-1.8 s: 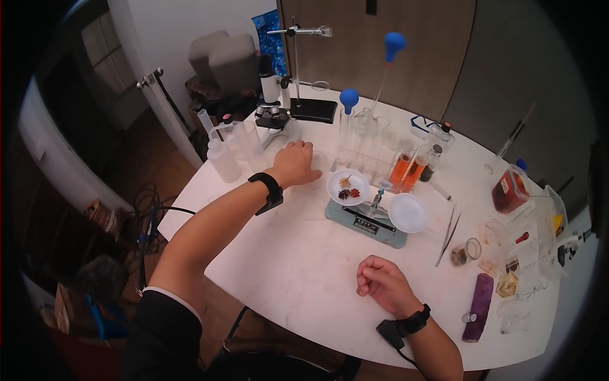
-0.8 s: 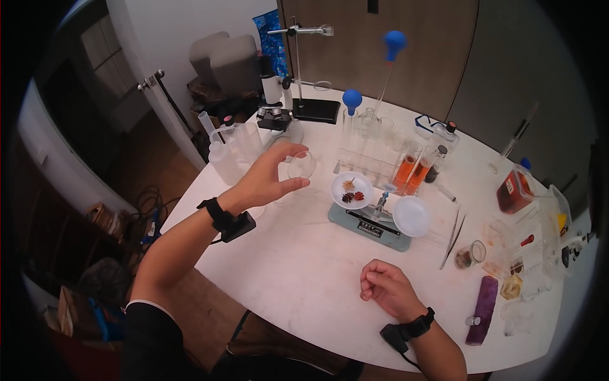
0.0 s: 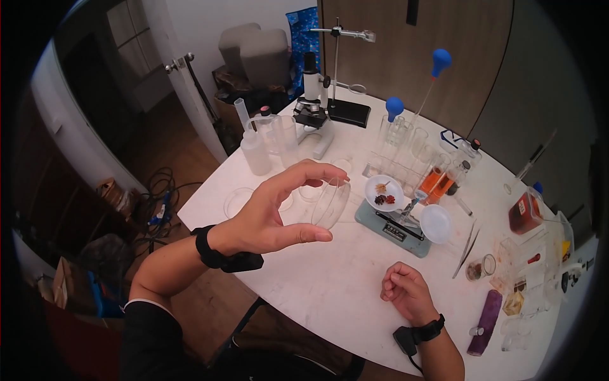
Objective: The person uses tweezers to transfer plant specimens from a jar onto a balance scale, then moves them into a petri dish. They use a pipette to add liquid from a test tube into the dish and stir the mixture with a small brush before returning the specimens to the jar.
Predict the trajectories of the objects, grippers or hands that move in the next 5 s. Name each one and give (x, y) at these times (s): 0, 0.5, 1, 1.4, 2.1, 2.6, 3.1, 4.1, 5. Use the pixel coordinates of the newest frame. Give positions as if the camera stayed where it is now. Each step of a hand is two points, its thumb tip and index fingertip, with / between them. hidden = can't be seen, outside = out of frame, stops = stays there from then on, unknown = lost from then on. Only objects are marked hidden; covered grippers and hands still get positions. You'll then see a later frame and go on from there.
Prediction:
clear petri dish lid: (331, 204) (326, 234) stops
medium clear petri dish: (280, 200) (280, 200) (280, 200) (280, 200) (280, 200) (280, 197) (253, 188) (241, 203) (243, 204)
left hand: (327, 245)/(340, 177) (322, 253)/(335, 223) (325, 253)/(326, 224) (326, 250)/(327, 221) (276, 212)/(273, 180) (279, 212)/(275, 185) (252, 202)/(252, 176) (238, 215)/(235, 192) (240, 217)/(239, 193)

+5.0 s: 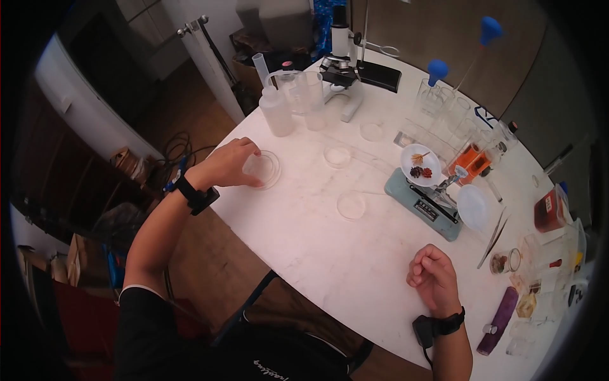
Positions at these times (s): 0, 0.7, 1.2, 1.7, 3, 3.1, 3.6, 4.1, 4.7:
clear petri dish lid: (352, 205) (352, 205) (352, 205) (349, 203) (332, 196) stops
small clear petri dish: (338, 156) (338, 156) (338, 156) (338, 156) (338, 156) (338, 156) (337, 152) (278, 144) (255, 168)
left hand: (256, 183)/(256, 156) (330, 170)/(321, 144) (350, 171)/(343, 143) (341, 220)/(341, 190) (326, 212)/(326, 184) (327, 211)/(326, 182) (336, 165)/(329, 141) (280, 158)/(277, 133) (256, 179)/(251, 156)

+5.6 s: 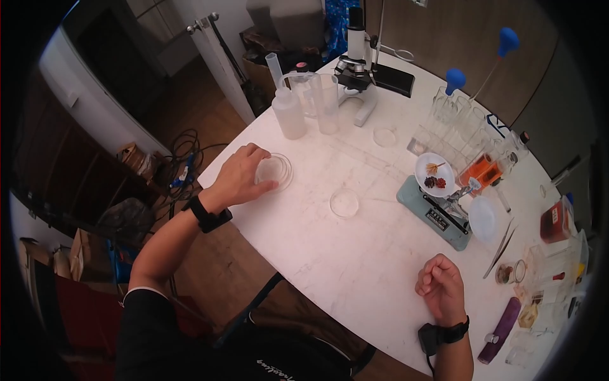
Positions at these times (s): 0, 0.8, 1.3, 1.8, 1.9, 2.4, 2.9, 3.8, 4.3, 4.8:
small clear petri dish: (384, 136) (384, 136) (384, 136) (384, 136) (384, 136) (384, 136) (384, 136) (384, 136) (386, 134) (357, 154)
left hand: (271, 183)/(267, 157) (271, 183)/(264, 175) (269, 183)/(264, 178) (267, 181)/(265, 178) (267, 181)/(265, 178) (267, 181)/(267, 178) (267, 180)/(266, 178) (374, 158)/(371, 132) (389, 146)/(386, 125) (358, 165)/(359, 141)

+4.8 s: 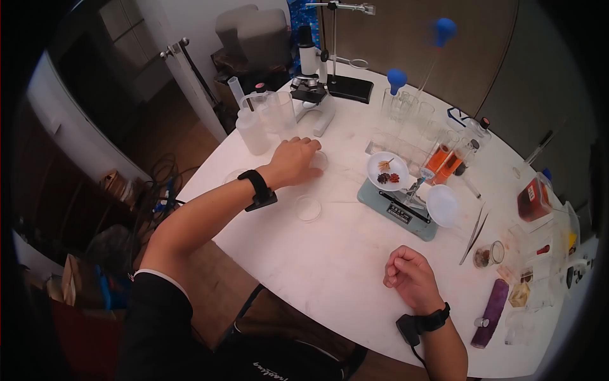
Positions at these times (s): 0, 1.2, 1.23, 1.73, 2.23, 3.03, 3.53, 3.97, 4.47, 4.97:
clear petri dish lid: (307, 208) (274, 196) (266, 192) (231, 179) (234, 181) (242, 180) (296, 198) (303, 198) stops
small clear petri dish: (316, 162) (310, 166) (310, 166) (310, 166) (310, 166) (310, 166) (310, 166) (310, 166) (310, 166) (292, 161)
left hand: (317, 172)/(317, 149) (261, 211)/(261, 209) (255, 208)/(255, 205) (225, 188)/(224, 188) (227, 191)/(227, 191) (237, 190)/(236, 190) (287, 210)/(285, 210) (295, 211)/(294, 210) (307, 174)/(299, 157) (293, 173)/(283, 152)

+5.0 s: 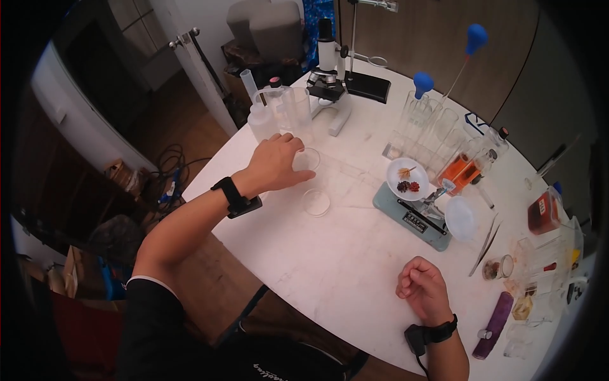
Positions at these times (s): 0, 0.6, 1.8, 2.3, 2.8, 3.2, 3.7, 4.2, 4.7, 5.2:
medium clear petri dish: (249, 184) (249, 184) (249, 184) (249, 184) (250, 184) (251, 183) (267, 175) (335, 155) (356, 149) (358, 145)
large clear petri dish: (247, 185) (247, 185) (247, 185) (247, 185) (250, 186) (251, 185) (267, 176) (335, 157) (356, 151) (358, 147)
small clear petri dish: (247, 183) (247, 183) (247, 183) (247, 183) (248, 183) (249, 182) (265, 174) (333, 154) (356, 148) (358, 143)
small clear petri dish: (306, 161) (242, 180) (245, 181) (245, 180) (247, 181) (249, 180) (264, 172) (333, 152) (355, 146) (357, 141)
left hand: (308, 175)/(298, 152) (246, 190)/(235, 169) (247, 192)/(237, 171) (249, 194)/(241, 169) (257, 200)/(244, 161) (256, 204)/(246, 162) (271, 197)/(261, 152) (337, 179)/(329, 133) (361, 172)/(352, 129) (364, 167)/(354, 124)

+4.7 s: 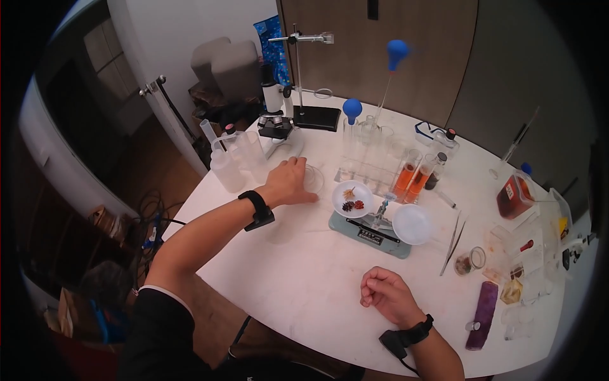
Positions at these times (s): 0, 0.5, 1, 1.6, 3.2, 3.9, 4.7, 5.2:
clear petri dish lid: (279, 233) (279, 233) (279, 233) (275, 228) (305, 168) (306, 168) (306, 168) (310, 173)
left hand: (313, 199)/(301, 161) (317, 194)/(304, 156) (289, 197)/(284, 173) (267, 240)/(266, 238) (302, 175)/(301, 174) (309, 177)/(302, 154) (308, 179)/(301, 154) (301, 182)/(296, 154)

